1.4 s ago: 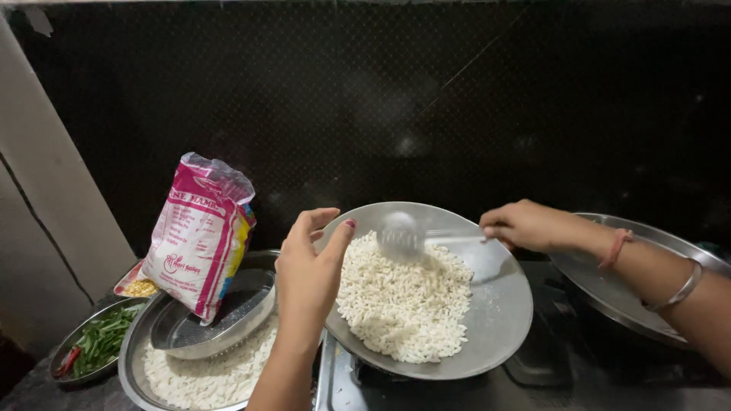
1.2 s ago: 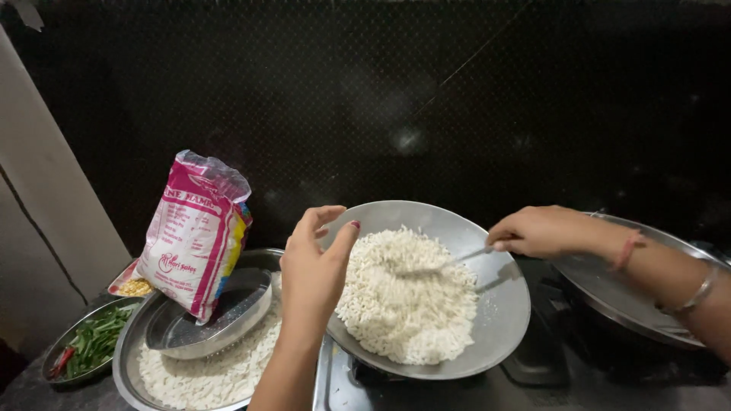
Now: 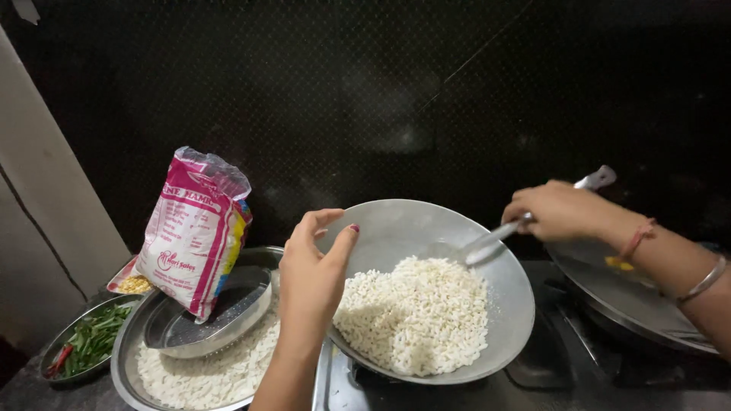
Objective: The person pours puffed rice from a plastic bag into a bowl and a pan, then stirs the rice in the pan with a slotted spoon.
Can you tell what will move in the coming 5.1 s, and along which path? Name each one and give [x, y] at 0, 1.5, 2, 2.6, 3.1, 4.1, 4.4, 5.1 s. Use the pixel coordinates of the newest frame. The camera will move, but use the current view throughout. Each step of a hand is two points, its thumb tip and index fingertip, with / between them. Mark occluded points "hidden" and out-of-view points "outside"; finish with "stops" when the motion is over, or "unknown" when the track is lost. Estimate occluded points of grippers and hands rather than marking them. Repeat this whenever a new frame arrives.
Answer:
metal slotted spoon: [512, 226] [456, 266] [501, 250] [437, 229] [505, 192] [542, 208] [519, 259] [475, 239]
right hand: [520, 230]/[508, 226] [476, 260]/[479, 270] [512, 255]/[510, 244] [457, 230]/[436, 228] [536, 195]/[504, 187] [549, 216]/[536, 204] [520, 268]/[505, 261] [498, 237]/[484, 234]

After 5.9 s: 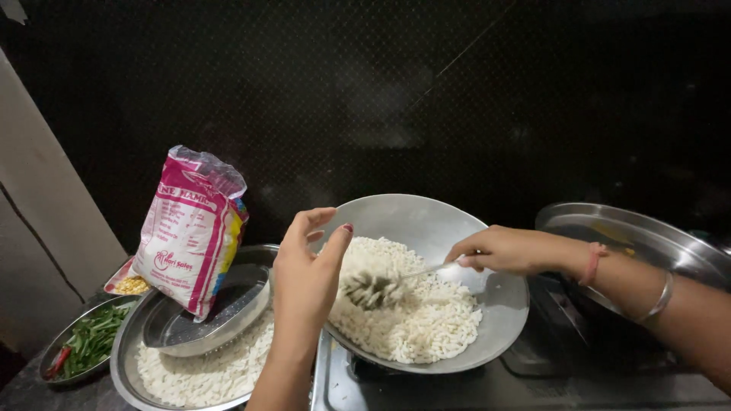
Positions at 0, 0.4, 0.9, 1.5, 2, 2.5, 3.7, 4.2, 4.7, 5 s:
metal slotted spoon: [441, 266] [457, 226] [534, 219] [458, 254] [510, 235] [449, 218] [452, 270] [532, 214] [486, 276] [462, 251]
right hand: [466, 264]/[453, 263] [484, 230]/[471, 228] [552, 224]/[532, 211] [485, 250]/[483, 255] [526, 235]/[512, 229] [466, 224]/[450, 216] [474, 272]/[465, 266] [537, 215]/[529, 208] [499, 276]/[484, 270] [485, 249]/[481, 254]

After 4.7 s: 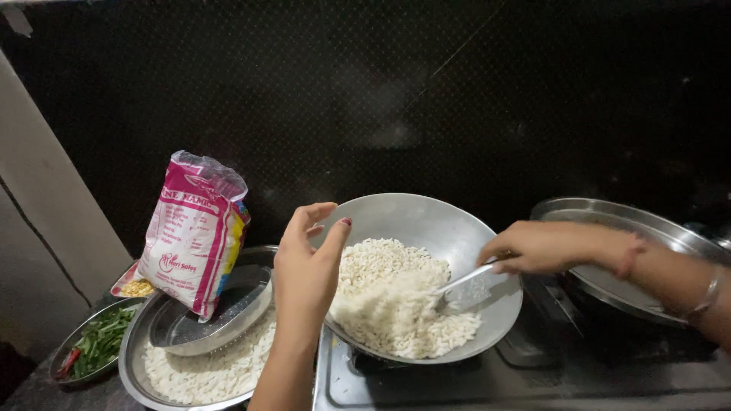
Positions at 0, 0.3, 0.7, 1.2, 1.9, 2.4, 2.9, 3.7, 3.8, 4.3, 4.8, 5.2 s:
metal slotted spoon: [482, 271] [458, 246] [434, 280] [476, 253] [503, 182] [442, 265] [478, 234] [448, 260] [450, 251] [538, 199] [448, 268] [469, 216]
right hand: [495, 270]/[480, 265] [481, 243]/[477, 249] [493, 272]/[445, 269] [501, 252]/[486, 246] [532, 188]/[509, 174] [468, 262]/[458, 260] [494, 233]/[483, 225] [471, 257]/[462, 255] [476, 246]/[472, 250] [561, 205]/[540, 194] [479, 265]/[467, 261] [500, 213]/[484, 210]

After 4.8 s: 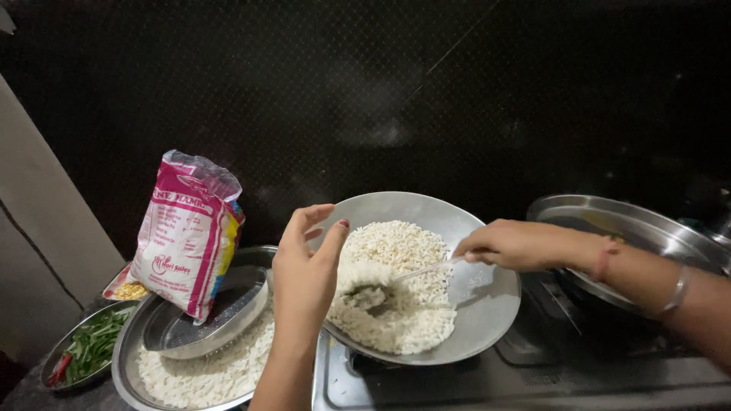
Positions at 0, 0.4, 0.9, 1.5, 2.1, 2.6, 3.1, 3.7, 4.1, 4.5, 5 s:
metal slotted spoon: [441, 265] [462, 213] [447, 234] [438, 247] stops
left hand: [342, 223]/[329, 210] [337, 223]/[324, 211] [341, 225]/[327, 213] [350, 233]/[339, 222] [413, 247]/[406, 255] [411, 252]/[408, 256] [409, 256]/[411, 256] [405, 253]/[409, 253] [401, 261]/[404, 255] [392, 247]/[388, 271] [398, 262]/[396, 249]
right hand: [472, 262]/[460, 258] [493, 210]/[477, 207] [471, 237]/[458, 228] [423, 296]/[419, 293] [417, 252]/[412, 243] [418, 258]/[412, 243] [422, 264]/[416, 249] [418, 262]/[417, 249] [438, 254]/[436, 260] [424, 251]/[429, 282] [408, 275]/[409, 244]

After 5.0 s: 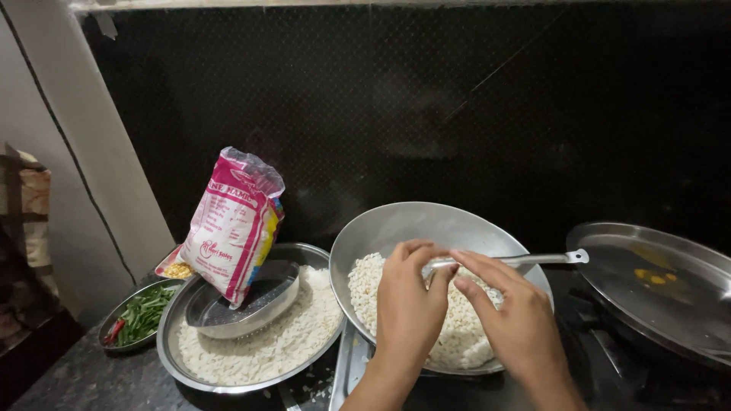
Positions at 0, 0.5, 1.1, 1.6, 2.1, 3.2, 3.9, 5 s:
metal slotted spoon: [493, 260] [493, 260] [493, 260] [493, 260] [493, 260] [513, 216] [472, 260] [489, 245]
left hand: [448, 266]/[446, 253] [498, 283]/[435, 210] [493, 291]/[448, 221] [487, 300]/[454, 236] [487, 303]/[452, 234] [391, 209]/[380, 199] [394, 215]/[379, 202] [386, 210]/[381, 210]
right hand: [457, 279]/[458, 250] [451, 310]/[452, 239] [458, 314]/[456, 245] [457, 318]/[468, 284] [444, 366]/[447, 299] [528, 223]/[511, 211] [492, 257]/[495, 264] [509, 243]/[515, 252]

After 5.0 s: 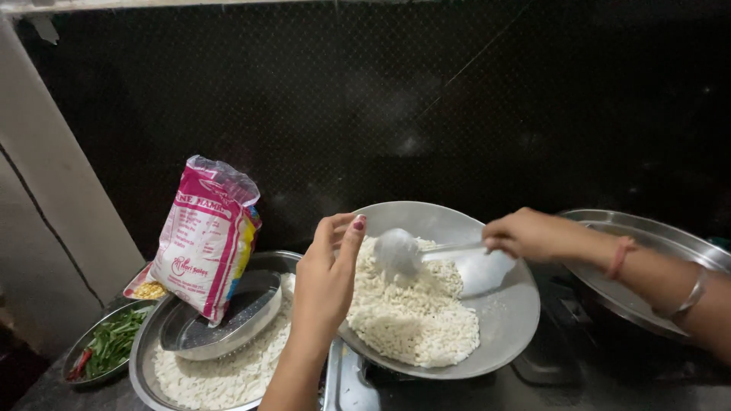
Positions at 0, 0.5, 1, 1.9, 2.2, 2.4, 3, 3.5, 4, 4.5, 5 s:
metal slotted spoon: [464, 248] [531, 220] [432, 223] [493, 232] [499, 208] [532, 209] [472, 243] [550, 239] [464, 252] [517, 214] [499, 273]
left hand: [357, 222]/[353, 221] [352, 221]/[351, 222] [342, 224]/[348, 226] [347, 220]/[360, 224] [349, 218]/[360, 222] [351, 218]/[363, 224] [350, 218]/[363, 225] [351, 216]/[364, 223] [349, 220]/[362, 230] [346, 219]/[361, 225] [342, 221]/[359, 228]
right hand: [483, 244]/[490, 251] [538, 226]/[528, 219] [454, 221]/[439, 217] [511, 221]/[493, 219] [515, 212]/[498, 207] [549, 208]/[529, 205] [488, 237]/[496, 251] [561, 242]/[556, 233] [483, 250]/[489, 262] [529, 229]/[518, 218] [512, 273]/[495, 266]

